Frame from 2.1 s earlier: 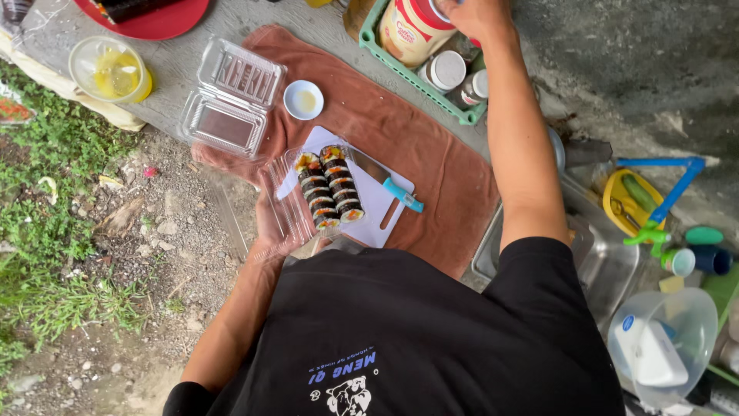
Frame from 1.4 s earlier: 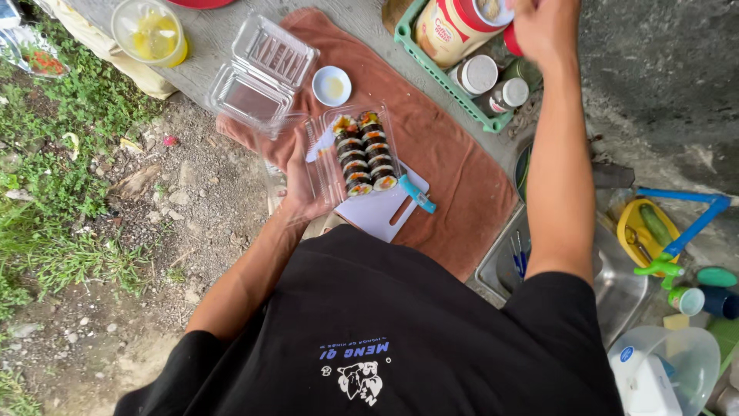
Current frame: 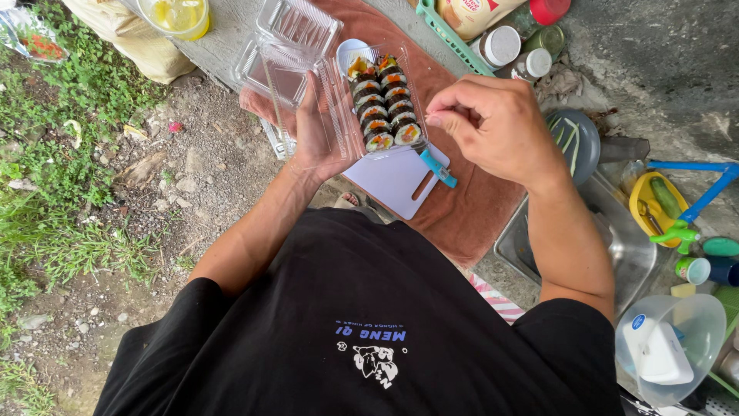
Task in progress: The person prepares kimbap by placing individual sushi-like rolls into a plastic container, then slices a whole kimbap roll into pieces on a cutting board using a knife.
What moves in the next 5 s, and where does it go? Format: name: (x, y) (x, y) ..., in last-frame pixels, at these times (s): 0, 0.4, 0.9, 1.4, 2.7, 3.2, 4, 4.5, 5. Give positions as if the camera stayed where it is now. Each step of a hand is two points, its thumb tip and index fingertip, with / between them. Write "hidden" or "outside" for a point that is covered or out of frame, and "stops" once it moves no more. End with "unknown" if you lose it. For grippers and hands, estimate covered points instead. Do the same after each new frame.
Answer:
clear plastic container of sliced kimbap: (378, 104) (381, 109) (383, 111) (385, 114) (394, 122) (397, 124) (400, 115) (401, 131) (358, 155)
left hand: (307, 69)/(376, 71) (313, 75)/(363, 73) (314, 81)/(364, 77) (317, 75)/(367, 72) (322, 85)/(363, 116) (329, 82)/(373, 106) (331, 77)/(381, 76) (337, 100)/(368, 128) (286, 146)/(335, 162)
right hand: (431, 114)/(435, 108) (422, 111)/(425, 104) (419, 102)/(424, 96) (433, 89)/(438, 89) (464, 73)/(438, 73) (428, 74)/(417, 76) (434, 138)/(433, 124) (514, 66)/(514, 67) unknown

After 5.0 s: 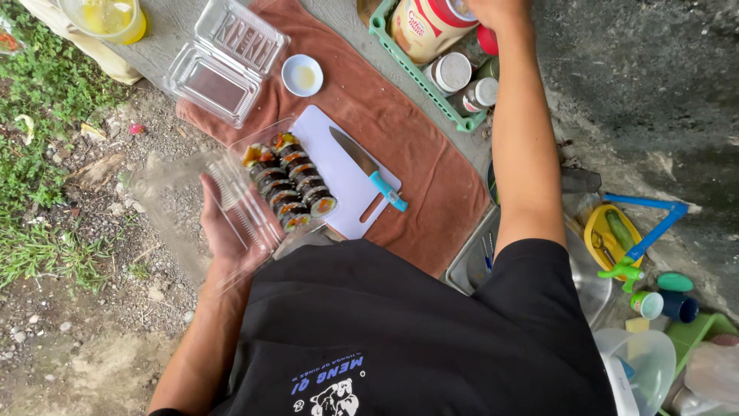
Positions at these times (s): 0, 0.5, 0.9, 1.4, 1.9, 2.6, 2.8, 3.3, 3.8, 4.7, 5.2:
clear plastic container of sliced kimbap: (282, 185) (256, 208) (222, 313) (224, 197) (223, 170) (225, 153) (230, 136) (205, 121) (200, 138) (206, 151) (196, 157)
left hand: (198, 176)/(255, 193) (163, 209)/(226, 212) (147, 311)/(160, 303) (127, 182)/(188, 189) (124, 171)/(194, 184) (126, 147)/(194, 165) (135, 130)/(193, 150) (104, 108)/(161, 123) (106, 120)/(151, 139) (114, 131)/(158, 145) (98, 161)/(150, 166)

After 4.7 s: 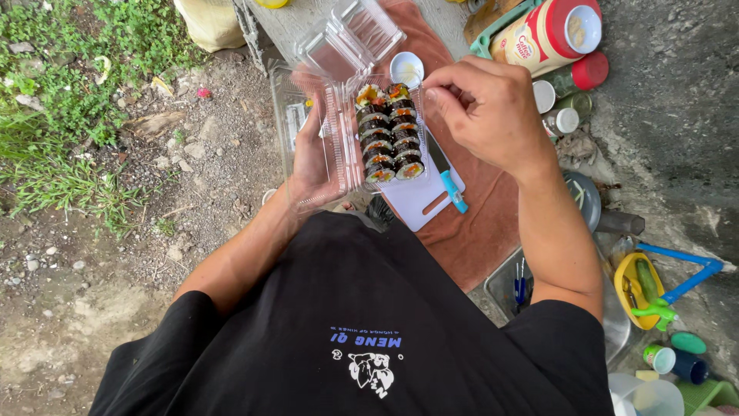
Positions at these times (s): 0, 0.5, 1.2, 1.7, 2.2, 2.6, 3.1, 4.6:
clear plastic container of sliced kimbap: (383, 133) (370, 135) (255, 171) (260, 157) (282, 156) (343, 162) (381, 173) (417, 194)
left hand: (314, 94)/(349, 116) (289, 115)/(334, 132) (171, 183)/(218, 192) (203, 153)/(257, 141) (278, 157)/(289, 145) (342, 163)/(340, 145) (384, 175)/(380, 160) (425, 174)/(420, 168)
right hand: (433, 89)/(433, 84) (440, 55)/(436, 53) (302, 130)/(287, 147) (317, 174)/(315, 179) (339, 205)/(332, 207) (384, 204)/(382, 208) (418, 207)/(418, 211) (427, 224)/(423, 223)

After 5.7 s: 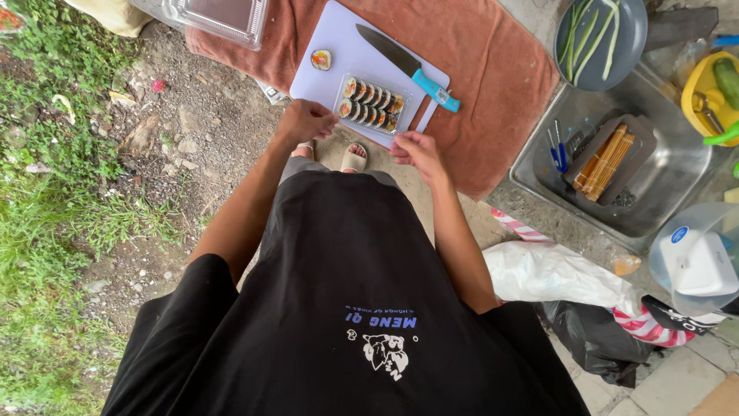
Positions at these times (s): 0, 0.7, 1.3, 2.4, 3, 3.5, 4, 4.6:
left hand: (336, 113)/(333, 119) (341, 71)/(338, 75) (341, 73)/(338, 80) (339, 75)/(337, 79) (339, 74)/(336, 77) (327, 116)/(324, 112) (336, 122)/(330, 124) (338, 121)/(336, 119)
right hand: (402, 136)/(398, 138) (407, 102)/(403, 102) (405, 101)/(401, 105) (411, 105)/(405, 108) (407, 107)/(405, 109) (398, 143)/(397, 147) (396, 141)/(400, 141) (406, 130)/(411, 127)

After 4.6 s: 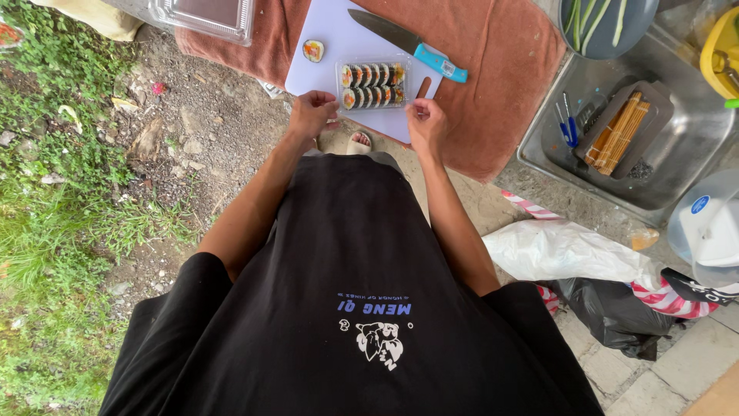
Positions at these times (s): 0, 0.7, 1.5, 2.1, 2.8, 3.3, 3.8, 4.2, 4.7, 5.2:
kitchen knife with blue handle: (411, 45) (410, 32) (419, 27) stops
left hand: (338, 102)/(337, 101) (337, 59)/(334, 58) (335, 62)/(330, 60) (332, 60)/(328, 58) stops
right hand: (410, 106)/(416, 102) (405, 61)/(403, 67) (407, 74)/(403, 76) (403, 76)/(403, 77) (403, 80)/(400, 82) (409, 69)/(406, 75) (407, 73)/(405, 77) (408, 64)/(411, 71) (407, 60)/(418, 69) (404, 64)/(408, 69)

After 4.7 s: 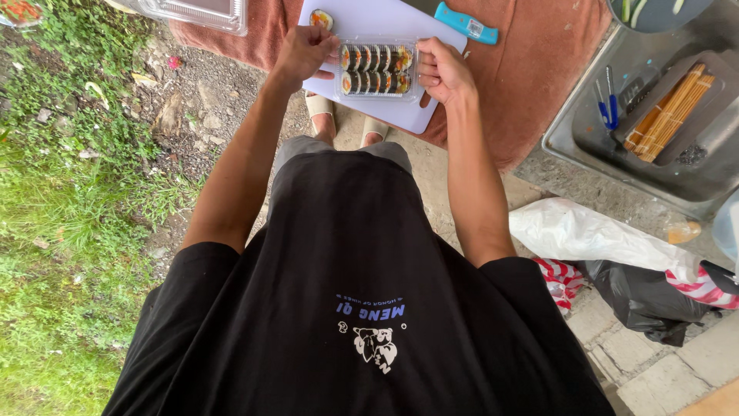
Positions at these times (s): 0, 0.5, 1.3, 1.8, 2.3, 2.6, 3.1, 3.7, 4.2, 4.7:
clear plastic container of sliced kimbap: (376, 69) (375, 73) (369, 79) (371, 76) (372, 77) (372, 77) (373, 78) (377, 71) (427, 69) (556, 25)
left hand: (336, 39)/(336, 47) (336, 42)/(335, 49) (338, 45)/(336, 53) (339, 42)/(337, 47) (343, 35)/(338, 45) (349, 38)/(344, 39) (343, 44)/(339, 42) (337, 64)/(337, 65) (384, 65)/(387, 59) outside
right hand: (422, 43)/(434, 53) (417, 48)/(423, 54) (415, 68)/(415, 67) (417, 63)/(414, 65) (416, 57)/(414, 62) (412, 59)/(411, 61) (418, 60)/(415, 59) (418, 93)/(415, 91) (457, 104)/(458, 98) (560, 67)/(563, 60)

